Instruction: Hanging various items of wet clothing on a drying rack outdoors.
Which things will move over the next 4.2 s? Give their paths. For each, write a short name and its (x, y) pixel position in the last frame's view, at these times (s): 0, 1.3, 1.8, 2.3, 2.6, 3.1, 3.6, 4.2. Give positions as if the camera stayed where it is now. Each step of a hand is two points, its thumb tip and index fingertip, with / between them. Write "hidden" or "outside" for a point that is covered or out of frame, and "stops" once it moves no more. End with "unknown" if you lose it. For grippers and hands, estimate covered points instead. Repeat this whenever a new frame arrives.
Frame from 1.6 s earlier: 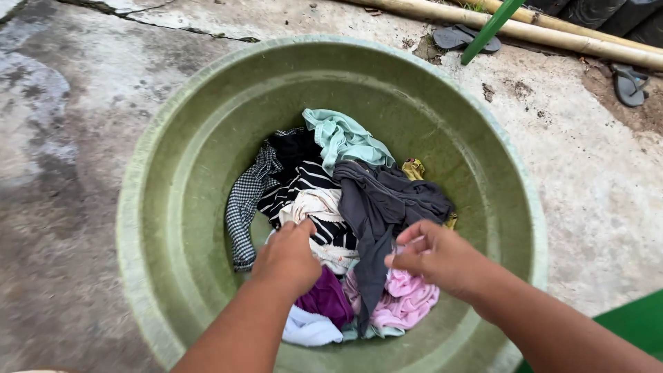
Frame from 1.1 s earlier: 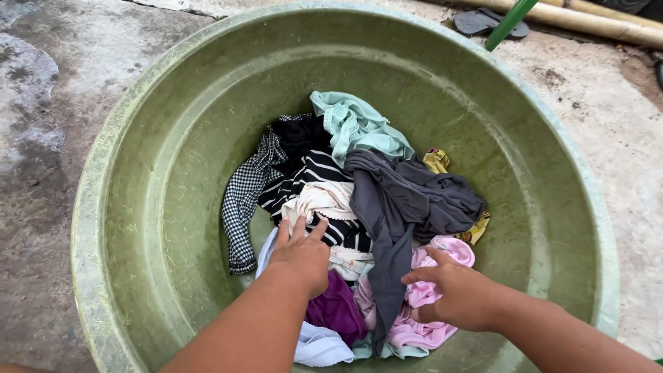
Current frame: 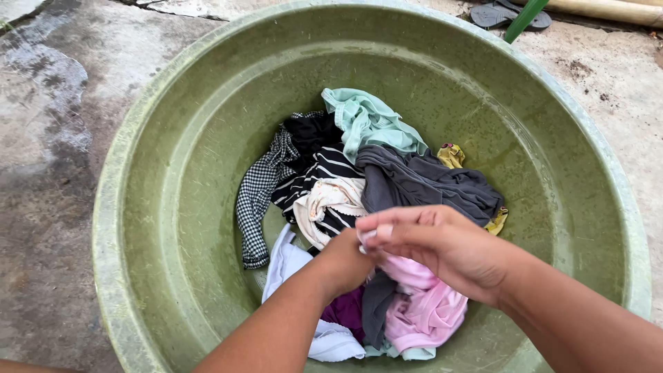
left hand: (387, 257)/(391, 242) outside unknown

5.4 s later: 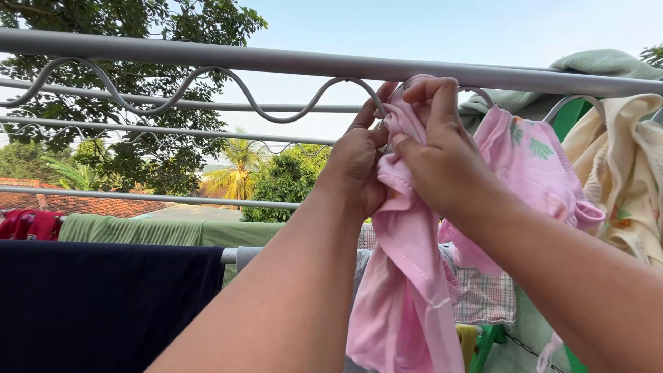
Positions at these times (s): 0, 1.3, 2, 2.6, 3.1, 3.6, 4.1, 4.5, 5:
light pink floral underwear: (406, 243) (402, 161) (419, 174) stops
left hand: (392, 117)/(396, 83) (367, 246)/(365, 246) (377, 278)/(379, 264) outside outside outside outside outside outside
right hand: (396, 128)/(411, 98) (389, 197)/(433, 155) (401, 312)/(403, 258) outside outside outside outside outside outside

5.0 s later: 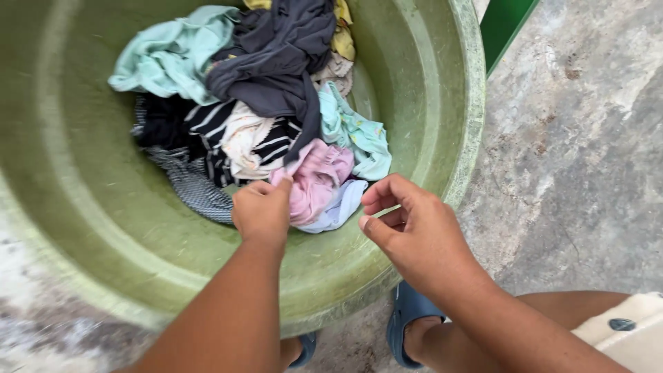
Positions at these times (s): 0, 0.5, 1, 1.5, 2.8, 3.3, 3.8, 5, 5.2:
dusty pink underwear: (313, 178) (359, 208) hidden hidden hidden hidden hidden hidden hidden
left hand: (287, 184)/(278, 198) (269, 110)/(289, 132) unknown
right hand: (361, 221)/(369, 208) (348, 309)/(364, 153) unknown

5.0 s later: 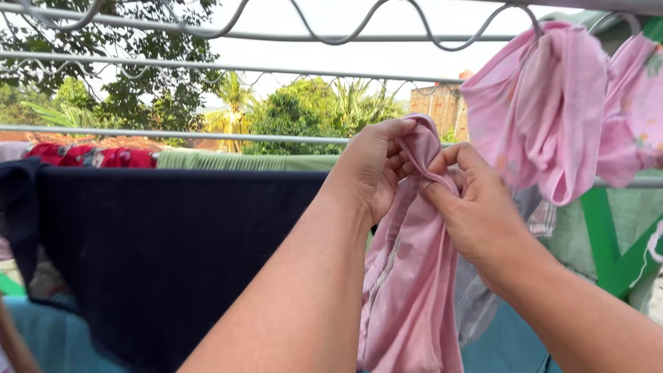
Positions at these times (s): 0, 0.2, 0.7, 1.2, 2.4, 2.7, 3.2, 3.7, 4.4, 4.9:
dusty pink underwear: (412, 264) (419, 208) (419, 159) (413, 155) (426, 108) (442, 117) (442, 117) hidden hidden hidden
left hand: (408, 121)/(418, 124) (413, 84)/(421, 84) (408, 28)/(403, 18) (394, 35)/(400, 28) (392, 189)/(394, 188) (394, 204)/(395, 205) (407, 291)/(413, 295) outside outside outside
right hand: (421, 185)/(427, 175) (432, 132)/(435, 118) (437, 47)/(442, 28) (405, 41)/(419, 23) (394, 131)/(467, 80) (413, 167)/(464, 143) (427, 291)/(451, 275) outside outside outside

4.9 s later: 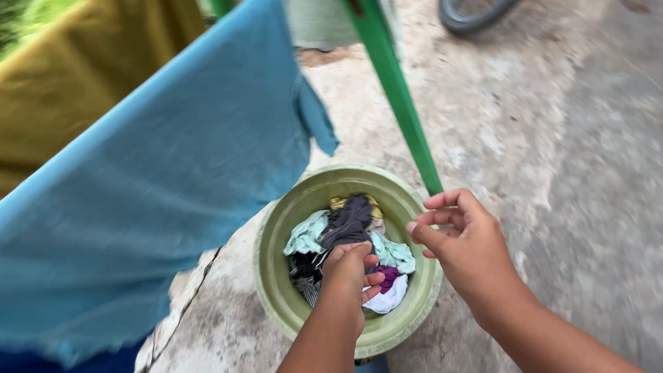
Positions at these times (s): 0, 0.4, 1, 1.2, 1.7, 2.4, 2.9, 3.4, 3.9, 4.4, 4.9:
mint green floral underwear: (394, 253) (394, 253) (394, 253) (394, 253) (385, 258) (430, 247) (450, 212) (523, 178) (525, 209) hidden hidden
left hand: (366, 247)/(367, 248) (410, 254)/(406, 256) (407, 289)/(405, 275) (398, 291)/(396, 279) (395, 292)/(393, 286) (411, 247)/(422, 238) (444, 183)/(466, 208) (549, 116)/(548, 129) outside unknown
right hand: (414, 228)/(427, 209) (445, 225)/(460, 218) (437, 263)/(439, 262) (429, 269)/(432, 270) (423, 274)/(423, 272) (426, 255)/(424, 248) (485, 148)/(475, 148) (557, 77)/(589, 89) (504, 130)/(574, 48) unknown

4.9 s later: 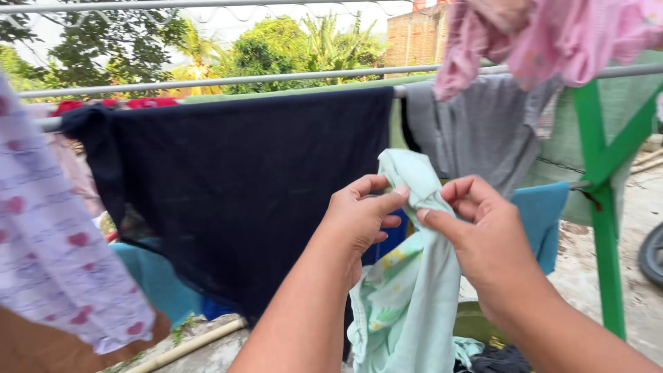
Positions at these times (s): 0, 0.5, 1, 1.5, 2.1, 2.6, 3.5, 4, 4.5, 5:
mint green floral underwear: (410, 271) (384, 214) (399, 104) (375, 76) (360, 73) (344, 27) outside outside hidden hidden
left hand: (411, 191)/(399, 185) (358, 109)/(358, 108) outside outside outside (314, 23)/(309, 39) (359, 122)/(331, 114) (397, 240)/(389, 237) (456, 339)/(456, 336) outside
right hand: (423, 216)/(437, 202) (381, 136)/(396, 118) outside outside outside (332, 65)/outside (375, 87)/(440, 47) (410, 237)/(445, 216) (493, 354)/(517, 344) outside

